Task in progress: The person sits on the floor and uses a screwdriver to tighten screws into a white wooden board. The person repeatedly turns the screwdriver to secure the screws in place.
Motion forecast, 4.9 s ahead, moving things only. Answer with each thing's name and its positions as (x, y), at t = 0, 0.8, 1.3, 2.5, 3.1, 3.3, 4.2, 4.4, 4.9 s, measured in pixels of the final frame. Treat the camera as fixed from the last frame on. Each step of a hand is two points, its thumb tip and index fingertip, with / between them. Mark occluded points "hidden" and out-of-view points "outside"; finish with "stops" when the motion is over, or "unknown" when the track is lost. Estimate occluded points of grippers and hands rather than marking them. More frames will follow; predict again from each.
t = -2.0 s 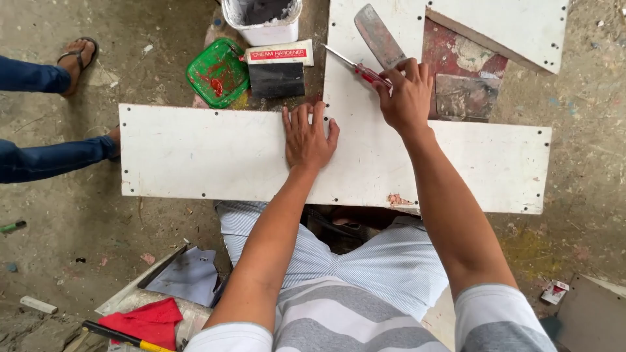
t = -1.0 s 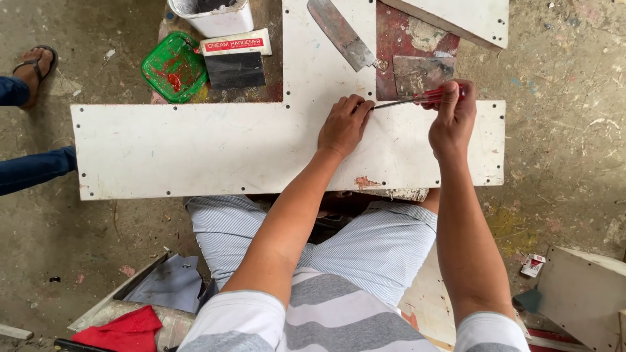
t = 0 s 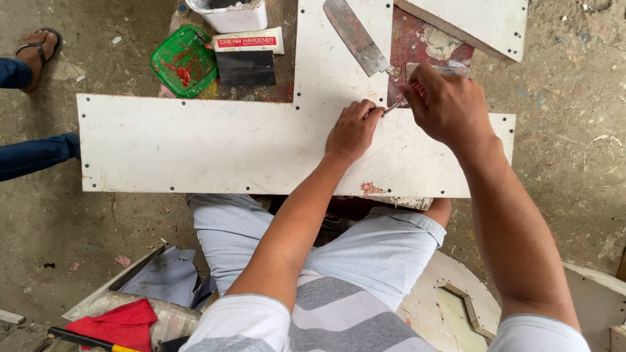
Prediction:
right hand: (402, 87)/(421, 90) (400, 102)/(396, 73) (399, 100)/(391, 96) (399, 93)/(398, 73) (407, 98)/(408, 66) (403, 107)/(403, 83) (405, 101)/(406, 74) (401, 108)/(396, 78) (399, 99)/(392, 73)

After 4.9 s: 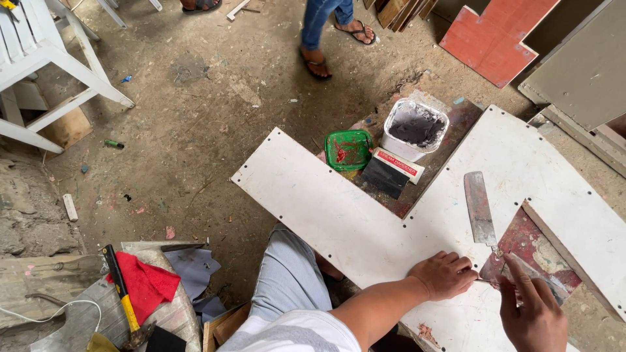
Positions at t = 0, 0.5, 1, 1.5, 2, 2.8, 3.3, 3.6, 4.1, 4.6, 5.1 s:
red-handled screwdriver: (506, 286) (506, 286) (502, 282) (499, 283) (501, 279) (505, 281) (497, 274) (492, 276) (487, 277) (485, 280) (491, 282)
left hand: (469, 284)/(472, 275) (468, 282)/(471, 276) (466, 281)/(470, 276) (465, 285)/(470, 276) (468, 285)/(473, 275) (468, 283)/(471, 274) (460, 273)/(471, 266) (463, 272)/(470, 268) (456, 281)/(464, 272) (469, 284)/(471, 276) (462, 281)/(470, 278)
right hand: (501, 280)/(506, 258) (495, 287)/(510, 276) (510, 292)/(500, 278) (499, 288)/(501, 284) (502, 273)/(507, 279) (497, 284)/(511, 267) (508, 282)/(504, 263) (502, 275)/(497, 264) (511, 282)/(504, 272) (489, 282)/(492, 273) (494, 285)/(507, 291)

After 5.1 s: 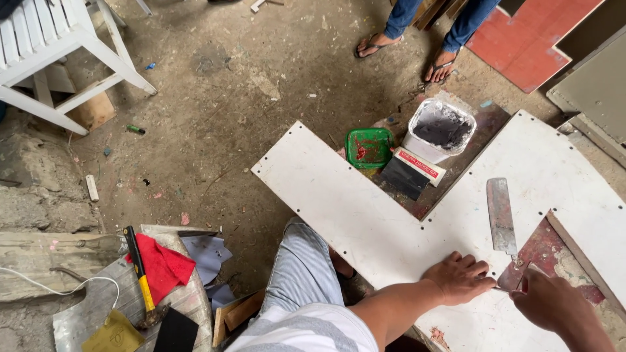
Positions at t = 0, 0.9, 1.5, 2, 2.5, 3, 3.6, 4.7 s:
red-handled screwdriver: (511, 291) (503, 289) (502, 288) (503, 289) (505, 295) (624, 349) outside outside
left hand: (480, 288)/(488, 285) (487, 296)/(496, 281) (485, 291)/(491, 285) (478, 293)/(491, 285) (485, 298)/(499, 293) (477, 287)/(492, 281) (463, 297)/(470, 291) (414, 247)/(414, 215)
right hand: (514, 294)/(528, 301) (516, 294)/(506, 290) (513, 292)/(514, 295) (518, 290)/(513, 294) (516, 287)/(524, 286) (611, 344)/outside outside outside

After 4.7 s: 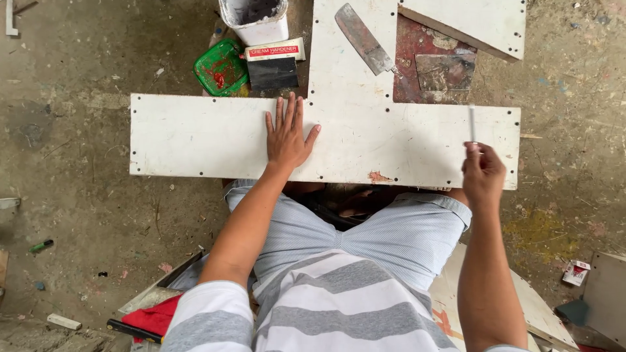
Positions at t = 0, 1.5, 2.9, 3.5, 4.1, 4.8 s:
red-handled screwdriver: (473, 139) (395, 90) (429, 199) (420, 187) (400, 177) (416, 185)
left hand: (319, 126)/(300, 100) (381, 121)/(374, 89) (371, 183)/(379, 174) (371, 183)/(373, 178) (374, 184)/(375, 170) (174, 158)/(185, 168)
right hand: (472, 148)/(466, 149) (419, 83)/(430, 96) (431, 209)/(429, 197) (430, 196)/(424, 189) (422, 188)/(421, 184) (448, 177)/(436, 174)

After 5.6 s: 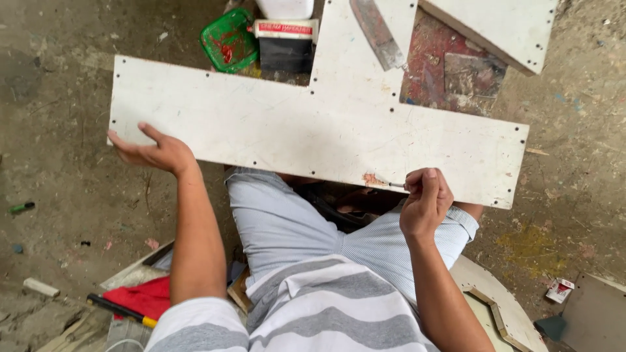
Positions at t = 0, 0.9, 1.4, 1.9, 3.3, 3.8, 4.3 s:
red-handled screwdriver: (407, 186) (411, 177) (405, 172) (409, 190) (417, 188) stops
left hand: (138, 126)/(107, 134) (307, 95)/(308, 80) (396, 183)/(393, 180) (395, 193)/(397, 186) stops
right hand: (431, 172)/(408, 185) (438, 155)/(423, 182) (405, 157)/(420, 155) (404, 192)/(428, 188) (412, 202)/(433, 186) (408, 193)/(430, 169) (409, 192)/(435, 188)

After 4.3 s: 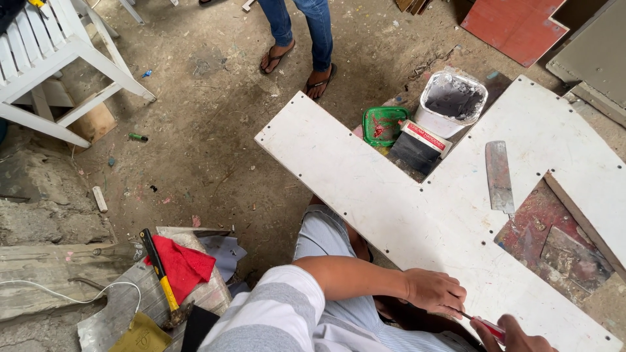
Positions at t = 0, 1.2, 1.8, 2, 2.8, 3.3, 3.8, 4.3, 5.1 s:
left hand: (457, 318)/(462, 313) (458, 316)/(452, 305) (462, 316)/(462, 312) (461, 314)/(455, 305) (445, 304)/(448, 302) (448, 300)/(440, 300) (448, 299)/(441, 300) (444, 304)/(445, 302) (457, 309)/(455, 307)
right hand: (473, 321)/(501, 335) (472, 335)/(474, 311) (473, 325)/(493, 338) (489, 340)/(478, 326) (481, 332)/(481, 324) (494, 338)/(485, 324) (476, 325)/(494, 319) (488, 323)/(497, 331) (491, 321)/(496, 326)

